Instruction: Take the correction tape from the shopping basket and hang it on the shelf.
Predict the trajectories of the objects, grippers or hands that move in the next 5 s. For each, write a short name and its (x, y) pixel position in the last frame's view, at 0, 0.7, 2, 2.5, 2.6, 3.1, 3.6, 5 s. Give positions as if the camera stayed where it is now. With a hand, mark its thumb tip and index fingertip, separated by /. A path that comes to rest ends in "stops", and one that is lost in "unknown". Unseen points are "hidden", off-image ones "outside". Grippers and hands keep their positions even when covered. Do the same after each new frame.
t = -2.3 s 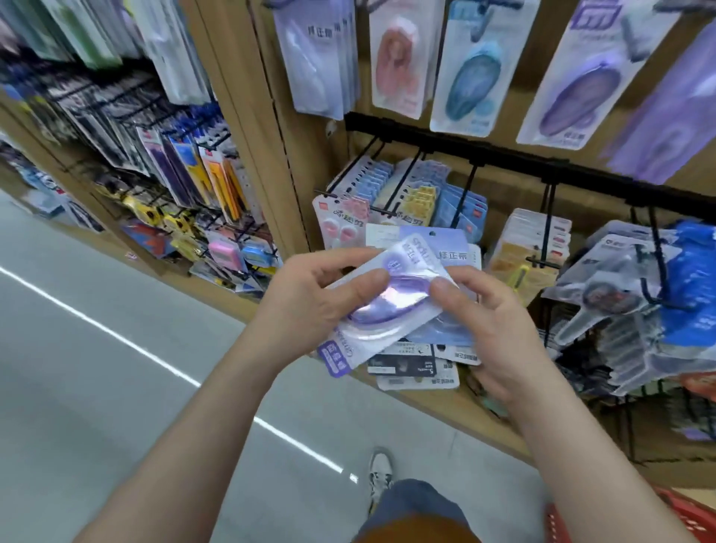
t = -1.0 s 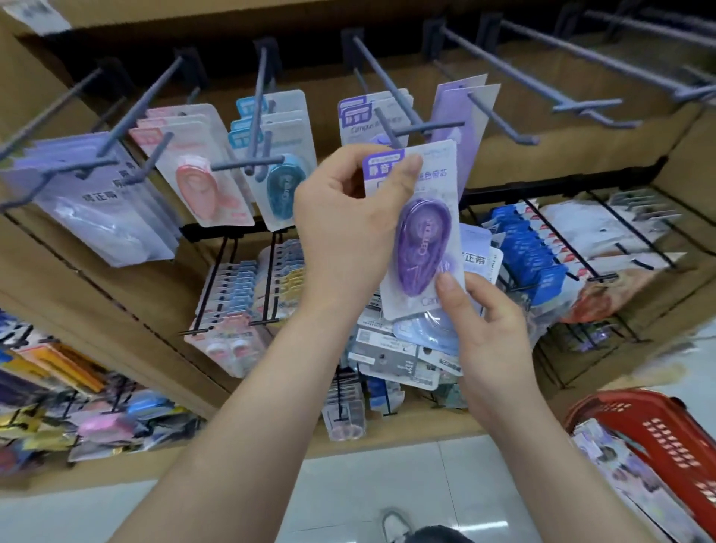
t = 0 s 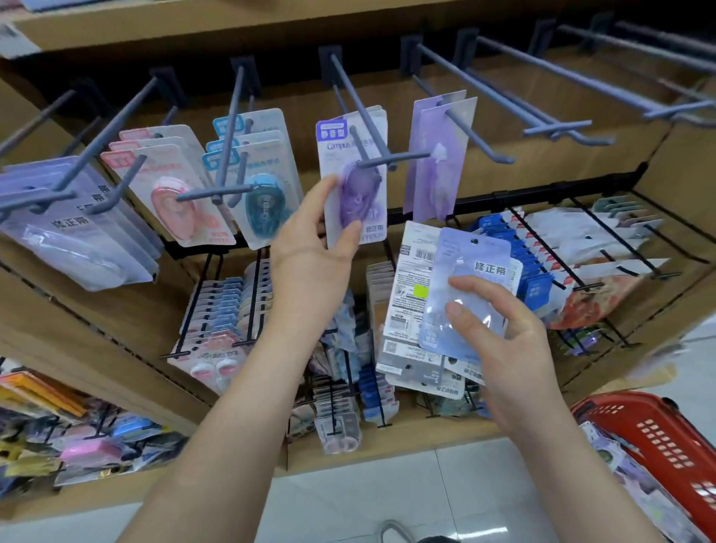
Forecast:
lavender Kokuyo correction tape pack: (464, 294) (459, 305) (441, 337) (517, 301) (518, 301) (513, 295) (506, 296) (389, 299)
slim lilac correction tape pack: (412, 297) (357, 289) (398, 295) (486, 247) (484, 247) (457, 208) (445, 172) (445, 172)
blue Campus correction tape pack: (463, 365) (443, 366) (433, 409) (495, 371) (495, 371) (500, 354) (508, 365) (454, 304)
blue Campus correction tape pack: (436, 385) (416, 364) (429, 426) (489, 387) (490, 388) (486, 370) (504, 387) (454, 395)
left hand: (357, 220)/(336, 177) (350, 295)/(346, 304) (399, 218)/(410, 231) (507, 157)/(512, 160) (494, 155)/(506, 156) (471, 223)/(449, 167) (502, 285)/(489, 270) (369, 246)/(375, 245)
right hand: (449, 307)/(447, 284) (442, 306)/(441, 278) (413, 345)/(415, 369) (496, 295)/(473, 305) (495, 294)/(472, 303) (497, 295)/(490, 291) (499, 315)/(526, 247) (418, 354)/(418, 303)

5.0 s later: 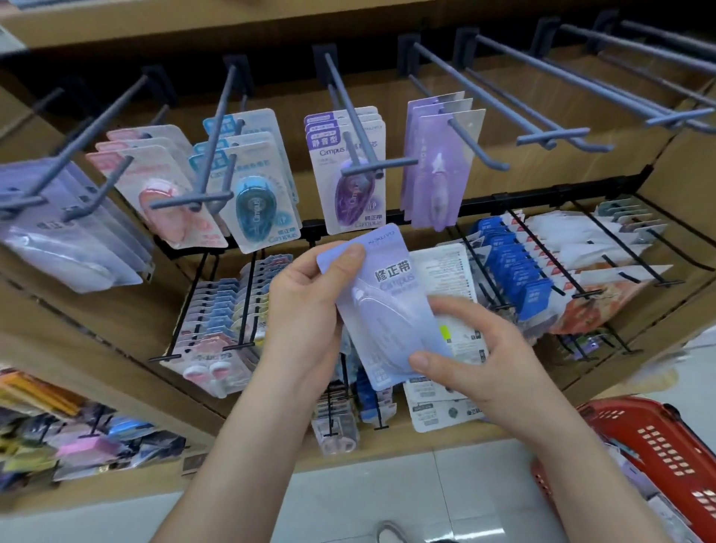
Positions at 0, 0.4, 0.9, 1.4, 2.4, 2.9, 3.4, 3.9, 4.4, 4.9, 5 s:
lavender Kokuyo correction tape pack: (383, 306) (265, 311) (81, 309) (48, 299) (51, 247) stops
blue Campus correction tape pack: (447, 313) (337, 337) (170, 345) (130, 340) (132, 366) outside (162, 378) (165, 361) (125, 412) (166, 352) (198, 366)
blue Campus correction tape pack: (445, 409) (326, 449) (125, 464) (64, 460) outside outside (76, 399) (73, 352) (68, 330) (173, 345) (200, 356)
left hand: (361, 252)/(368, 251) (202, 267)/(220, 263) outside outside (32, 312)/(4, 272) (21, 424)/outside (156, 399)/(163, 388) (144, 291)/(155, 292) (176, 321)/(170, 286) (166, 341)/(180, 333) (191, 365)/(208, 357)
right hand: (410, 364)/(411, 311) (313, 357)/(298, 351) (141, 341)/(129, 360) (98, 332)/(85, 348) (119, 398)/(168, 286) (152, 390)/(165, 337) (162, 374)/(218, 276) (181, 352)/(211, 247) (222, 319)/(187, 290) (279, 295)/(289, 279) (260, 323)/(309, 274)

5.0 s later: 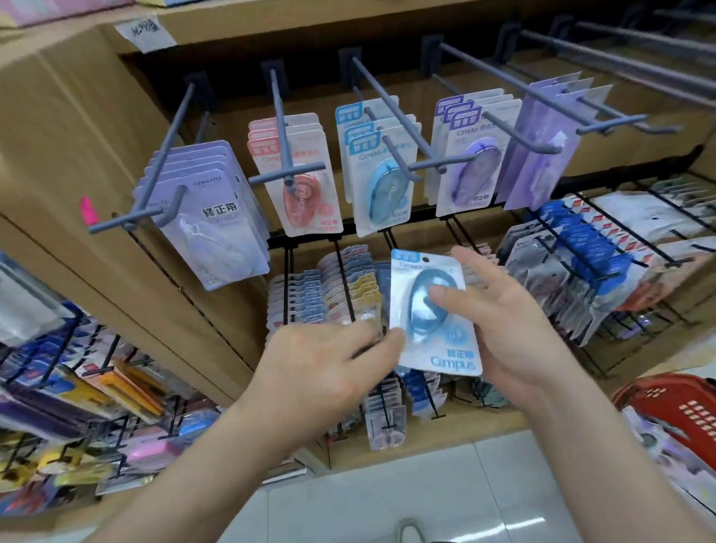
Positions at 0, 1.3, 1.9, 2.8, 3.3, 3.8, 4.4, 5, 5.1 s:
blue Campus correction tape pack: (383, 333) (383, 308) (379, 307) (386, 334) (414, 262) (409, 245) (386, 193) (386, 183) (386, 183)
blue Campus correction tape pack: (433, 311) (461, 228) (456, 229) (427, 160) (427, 160) (427, 160) hidden hidden hidden
left hand: (372, 334)/(395, 323) (408, 189)/(410, 197) (386, 193)/(397, 211) (399, 234)/(404, 236) (423, 207)/(423, 190) (392, 171)/(402, 161) (365, 184)/(368, 181) (385, 308)/(398, 301) (413, 340)/(425, 332)
right hand: (430, 291)/(442, 250) (437, 220)/(427, 195) (414, 177)/(408, 172) (431, 209)/(437, 206) (430, 287)/(413, 290) (428, 268)/(422, 293) (448, 271)/(444, 245) (484, 372)/(471, 359) (513, 410)/(501, 394)

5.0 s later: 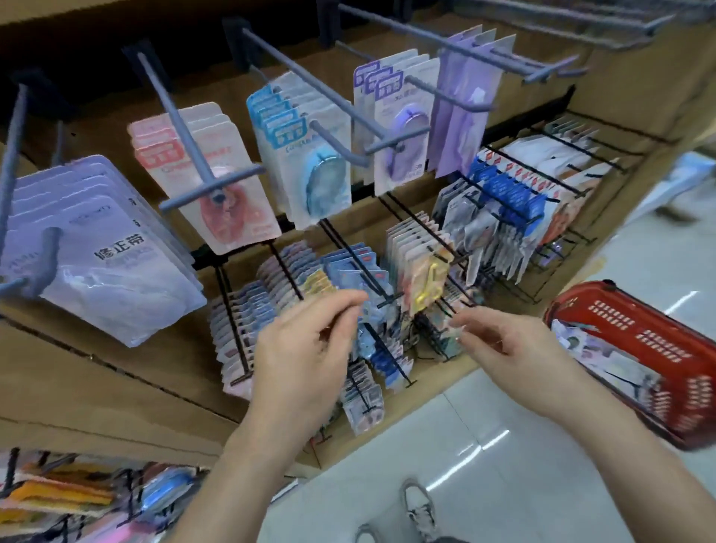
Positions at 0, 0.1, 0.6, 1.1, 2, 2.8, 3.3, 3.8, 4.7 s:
purple Campus correction tape pack: hidden hidden hidden (556, 346) (556, 346) (608, 329) (617, 348) (619, 361) (652, 340)
purple Campus correction tape pack: hidden hidden hidden hidden (567, 359) hidden hidden (568, 359) (639, 328)
bunch of white-backed correction tape packs: hidden hidden hidden hidden hidden (623, 337) (621, 369) (620, 379) (653, 361)
left hand: (353, 306)/(365, 295) (391, 331)/(399, 318) (503, 377)/(512, 375) (599, 327)/(596, 321) (560, 345)/(564, 328) (609, 329)/(608, 320) (617, 343)/(615, 339) (565, 364)/(571, 351) (648, 334)/(640, 329)
right hand: (459, 337)/(443, 329) (491, 363)/(476, 352) outside/(698, 491) outside (588, 373)/(602, 360) (640, 355)/(638, 357) (616, 349)/(625, 349) (610, 364)/(622, 359) (648, 341)/(640, 341)

